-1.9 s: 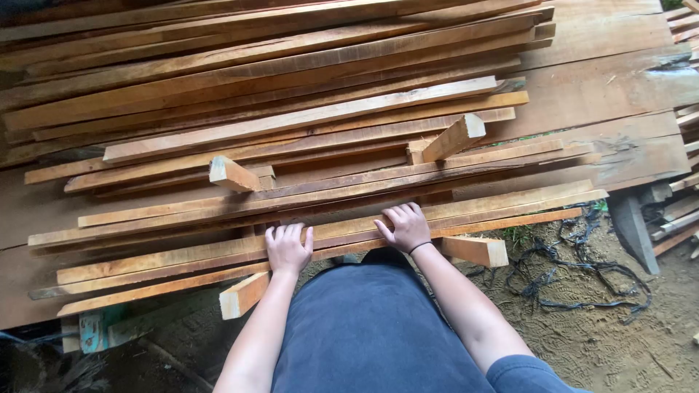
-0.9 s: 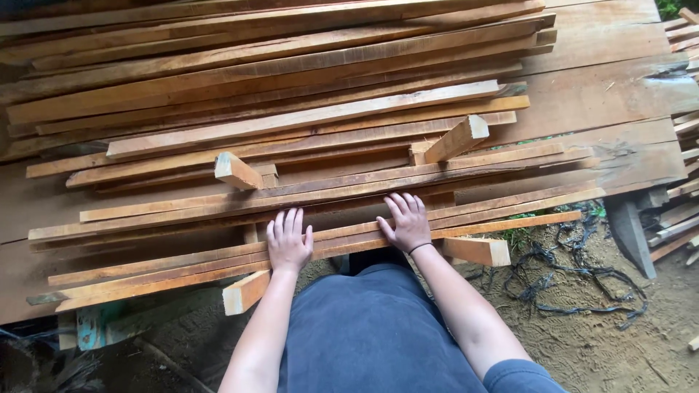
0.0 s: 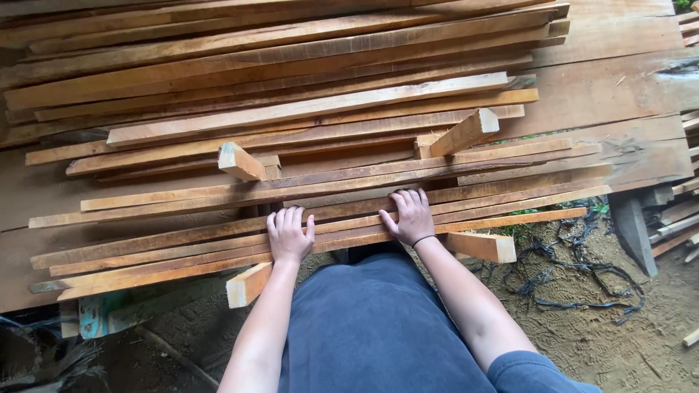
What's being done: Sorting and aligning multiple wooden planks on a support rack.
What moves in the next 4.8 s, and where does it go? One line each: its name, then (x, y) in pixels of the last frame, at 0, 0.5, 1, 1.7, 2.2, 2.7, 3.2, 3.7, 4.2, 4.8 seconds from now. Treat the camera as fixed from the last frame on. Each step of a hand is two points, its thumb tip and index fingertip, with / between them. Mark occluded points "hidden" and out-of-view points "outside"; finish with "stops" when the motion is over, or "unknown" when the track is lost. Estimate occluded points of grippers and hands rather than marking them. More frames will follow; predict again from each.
long orange-brown plank: (325, 213) (335, 215) (338, 242) stops
pale tan plank: (317, 188) (317, 188) (317, 188) (317, 188) (317, 188) (324, 191) (331, 213) (328, 213) (334, 212) (334, 225)
left hand: (313, 218)/(304, 207) (316, 216)/(311, 213) (317, 258)/(317, 244) (324, 230)/(315, 223) (314, 210)/(307, 222) (322, 216)/(303, 191) (321, 216)/(311, 211) (316, 215)/(304, 214) (313, 211)/(307, 210) (314, 213)/(308, 226)
right hand: (381, 213)/(390, 195) (377, 213)/(386, 199) (389, 243)/(389, 228) (383, 221)/(386, 211) (381, 201)/(393, 208) (379, 201)/(386, 178) (380, 203)/(385, 200) (378, 202)/(385, 198) (376, 204)/(387, 195) (378, 214)/(390, 211)

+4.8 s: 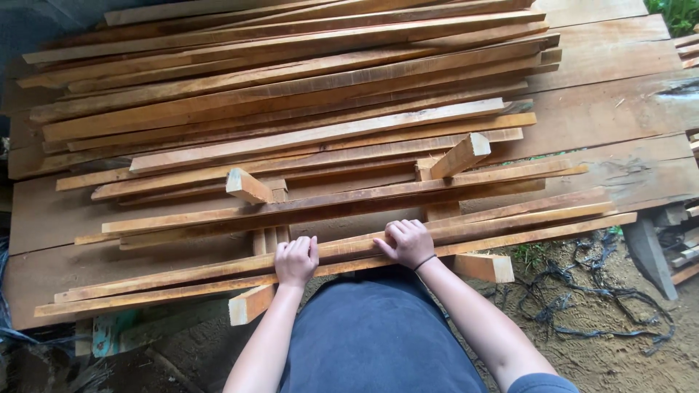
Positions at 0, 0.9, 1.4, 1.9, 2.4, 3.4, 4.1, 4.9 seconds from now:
short wide golden plank: (334, 212) (334, 212) (334, 212) (334, 212) (334, 212) (330, 231) (333, 235) (332, 237)
left hand: (316, 238)/(309, 251) (323, 242)/(316, 249) (322, 238)/(313, 245) (316, 230)/(307, 245) (326, 232)/(309, 211) (324, 228)/(306, 227) (318, 229)/(306, 235) (329, 232)/(306, 201)
right hand: (378, 239)/(390, 237) (370, 242)/(385, 237) (369, 240)/(381, 229) (377, 227)/(392, 234) (374, 226)/(384, 203) (373, 219)/(387, 216) (374, 220)/(386, 220) (375, 218)/(389, 189)

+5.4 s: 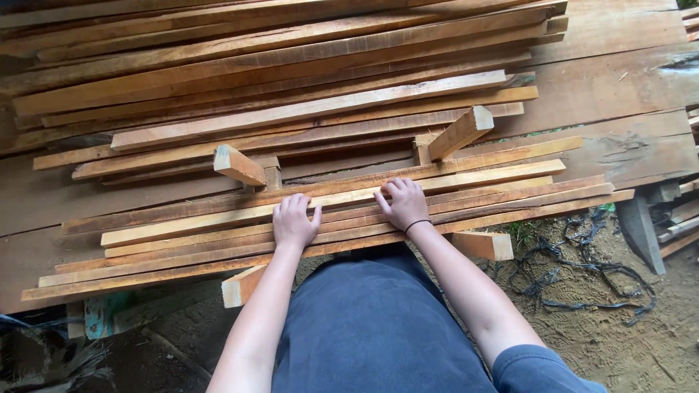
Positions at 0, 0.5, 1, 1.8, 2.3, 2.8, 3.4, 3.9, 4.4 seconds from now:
medium-length light yellow plank: (333, 201) (334, 198) (332, 209) (335, 220) (336, 223) stops
yellow and dark brown plank: (325, 187) (325, 187) (325, 187) (325, 187) (325, 187) (325, 187) (325, 187) (324, 199) (327, 208)
left hand: (320, 208)/(310, 200) (325, 208)/(309, 193) (314, 203)/(306, 209) (314, 215)/(311, 218) (315, 215)/(309, 223) (309, 201)/(304, 215) (316, 198)/(299, 179) (314, 197)/(298, 197) (307, 197)/(301, 211)
right hand: (376, 196)/(382, 188) (374, 195)/(381, 181) (373, 199)/(384, 193) (372, 220)/(379, 205) (374, 218)/(379, 211) (370, 193)/(382, 199) (372, 187)/(380, 162) (368, 189)/(382, 187) (365, 192)/(383, 197)

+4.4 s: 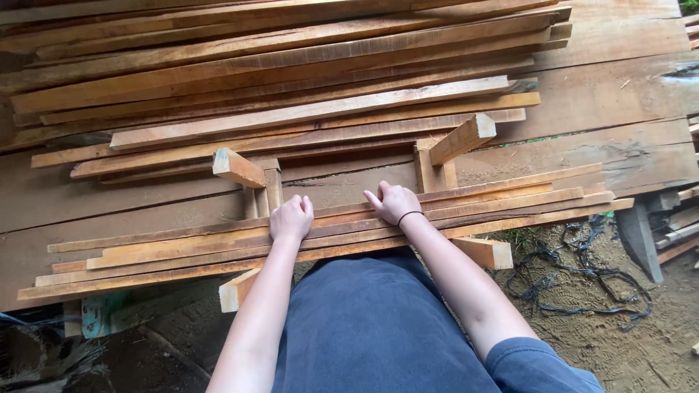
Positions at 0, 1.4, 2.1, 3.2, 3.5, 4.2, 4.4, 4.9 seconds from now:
long orange-brown plank: (330, 251) (330, 251) (330, 251) (340, 218) (335, 226) (336, 243) stops
pale tan plank: (327, 240) (327, 240) (327, 240) (323, 198) stops
medium-length light yellow plank: (335, 229) (335, 229) (335, 229) (331, 186) stops
yellow and dark brown plank: (328, 212) (327, 224) (331, 219) (324, 178) stops
left hand: (307, 200)/(301, 213) (318, 222)/(314, 221) (301, 260)/(311, 217) (313, 247)/(303, 223) (310, 244)/(300, 222) (328, 251)/(311, 249) (324, 251)/(313, 250) (319, 232)/(313, 226)
right hand: (366, 196)/(383, 202) (372, 224)/(378, 211) (392, 246)/(375, 205) (381, 236)/(383, 211) (384, 232)/(388, 210) (383, 245)/(391, 231) (384, 246)/(398, 236) (381, 223)/(390, 215)

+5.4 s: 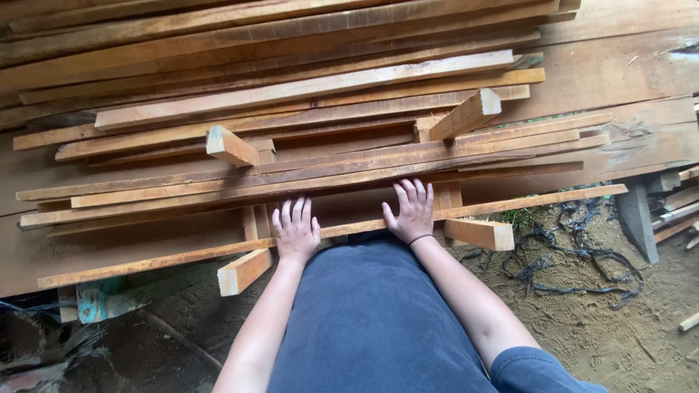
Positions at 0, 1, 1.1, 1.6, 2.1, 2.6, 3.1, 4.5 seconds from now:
pale tan plank: (317, 183) (317, 183) (317, 183) (317, 183) (324, 196) (329, 215) (332, 214) (328, 224)
reddish-orange plank: (317, 193) (317, 193) (317, 193) (317, 193) (324, 198) (330, 202) (328, 195) (328, 195)
left hand: (313, 219)/(309, 197) (311, 223)/(309, 197) (313, 222)/(306, 196) (325, 218)/(304, 187) (328, 221)/(304, 196) (323, 219)/(309, 208) (319, 218)/(308, 209) (310, 213)/(305, 229)
right hand: (385, 205)/(395, 184) (382, 211)/(395, 184) (382, 211)/(398, 181) (376, 210)/(395, 174) (385, 202)/(397, 181) (386, 212)/(394, 197) (387, 208)/(393, 196) (379, 210)/(397, 212)

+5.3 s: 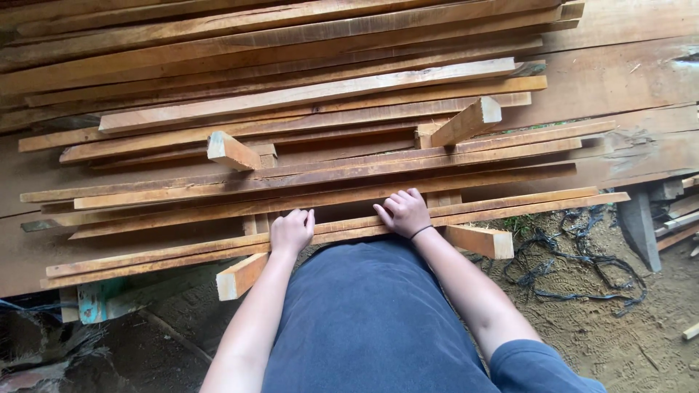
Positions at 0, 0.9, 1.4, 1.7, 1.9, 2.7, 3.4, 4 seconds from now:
reddish-orange plank: (324, 200) (329, 211) (330, 215) (323, 212) (325, 213) (325, 213) (322, 225) (322, 225)
left hand: (312, 213)/(305, 223) (314, 209)/(309, 209) (316, 204)/(307, 218) (313, 206)/(306, 205) (309, 205)/(303, 213) (312, 204)/(306, 216) (311, 255)/(310, 238) (319, 229)/(312, 225)
right hand: (377, 205)/(390, 209) (371, 206)/(383, 195) (372, 208)/(387, 203) (373, 204)/(382, 195) (374, 201)/(384, 201) (371, 206)/(384, 202) (392, 238)/(390, 222) (378, 223)/(383, 212)

